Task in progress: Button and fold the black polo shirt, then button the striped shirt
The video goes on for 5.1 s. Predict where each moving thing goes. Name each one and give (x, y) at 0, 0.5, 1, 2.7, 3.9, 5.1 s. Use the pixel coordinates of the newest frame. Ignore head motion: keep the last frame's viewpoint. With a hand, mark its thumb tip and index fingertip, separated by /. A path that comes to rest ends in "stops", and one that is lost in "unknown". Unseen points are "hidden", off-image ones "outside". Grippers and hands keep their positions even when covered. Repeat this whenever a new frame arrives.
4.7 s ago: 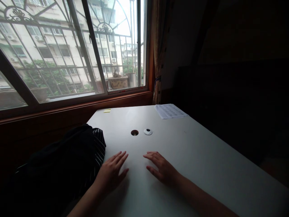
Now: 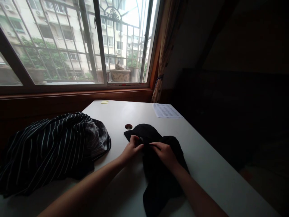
black polo shirt: (160, 162) (158, 157) (154, 155) (143, 166) (148, 175) (144, 179)
left hand: (143, 145)/(140, 140) (125, 132)/(121, 129) (84, 120)/(79, 119) unknown
right hand: (152, 146)/(148, 144) (188, 131)/(185, 131) (195, 134)/(194, 134) (166, 142)/(167, 135) (184, 137)/(186, 134) (134, 171)/(132, 156)

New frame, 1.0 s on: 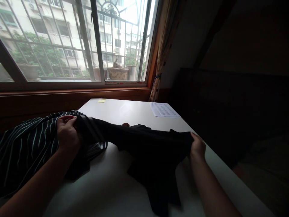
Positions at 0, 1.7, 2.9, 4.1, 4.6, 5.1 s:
black polo shirt: (151, 154) (140, 164) (145, 173) (141, 178) (142, 173) (149, 165)
right hand: (192, 132)/(191, 133) (163, 141)/(164, 133) (181, 135)/(182, 132) (131, 170)/(128, 155) (154, 146)/(150, 147) (167, 136)/(163, 134)

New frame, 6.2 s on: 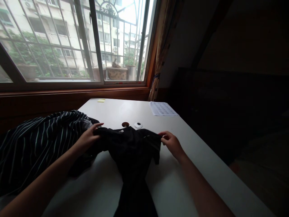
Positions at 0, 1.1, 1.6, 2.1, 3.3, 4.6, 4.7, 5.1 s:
black polo shirt: (133, 160) (135, 158) (135, 156) (131, 158) (129, 166) (137, 169) stops
black shirt with white stripes: (43, 151) (43, 151) (43, 151) (43, 151) (43, 151) (47, 146) stops
left hand: (104, 134)/(104, 124) (123, 170)/(128, 170) (100, 152)/(102, 155) (101, 159)/(105, 161) (95, 203)/(115, 208) (52, 126)/(56, 115) (69, 128)/(74, 120) (119, 185)/(131, 171)
right hand: (162, 139)/(159, 135) (147, 177)/(139, 171) (169, 149)/(166, 148) (149, 157)/(147, 154) (144, 157)/(141, 154) (164, 147)/(167, 152) (161, 143)/(164, 146) (155, 145)/(154, 139)

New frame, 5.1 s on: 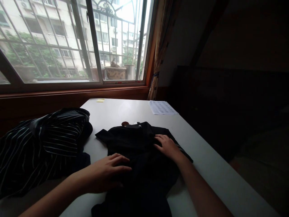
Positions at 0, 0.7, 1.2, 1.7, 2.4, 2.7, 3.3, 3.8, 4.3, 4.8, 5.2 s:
black polo shirt: (138, 169) (133, 177) (134, 178) (134, 177) (131, 169) (130, 168) (132, 167) (133, 161) (132, 163) (132, 166) (134, 166)
left hand: (120, 185)/(132, 171) (123, 174)/(130, 165) (122, 185)/(129, 167) (124, 174)/(131, 163) (125, 149)/(126, 148) (127, 149)/(125, 150) (130, 159)/(134, 157) (128, 159)/(133, 159) (130, 159)/(135, 157) (129, 159)/(135, 158) (132, 158)/(133, 158)
right hand: (155, 144)/(154, 138) (141, 161)/(138, 149) (153, 145)/(151, 141) (154, 141)/(151, 140) (142, 153)/(139, 153) (140, 153)/(138, 154) (140, 156)/(137, 156) (141, 156)/(138, 157) (142, 155)/(139, 156) (143, 157)/(140, 157) (143, 158)/(140, 157)

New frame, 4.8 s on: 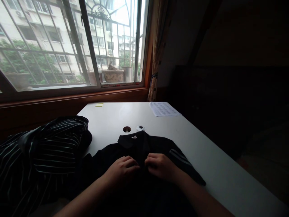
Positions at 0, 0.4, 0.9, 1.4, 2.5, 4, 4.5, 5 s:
left hand: (135, 172)/(141, 169) (137, 169)/(139, 169) (137, 169)/(136, 171) (138, 171)/(139, 169) (138, 173)/(136, 178) (137, 171)/(138, 171) stops
right hand: (150, 167)/(146, 167) (150, 168)/(147, 167) (149, 167)/(146, 167) (148, 165)/(145, 166) (144, 173)/(147, 171) (142, 170)/(142, 168) stops

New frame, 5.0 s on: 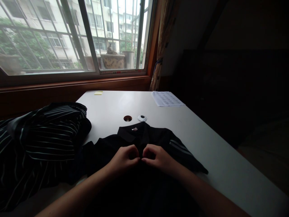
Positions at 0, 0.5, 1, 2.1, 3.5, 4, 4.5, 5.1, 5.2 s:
left hand: (140, 159)/(139, 158) (139, 158)/(138, 156) (139, 155)/(135, 152) (140, 156)/(134, 153) (139, 155)/(131, 151) (139, 155)/(132, 153) (138, 156)/(136, 153) stops
right hand: (143, 161)/(145, 158) (143, 161)/(145, 158) (143, 164)/(144, 156) (144, 160)/(140, 154) (143, 160)/(141, 155) (144, 157)/(143, 156) stops

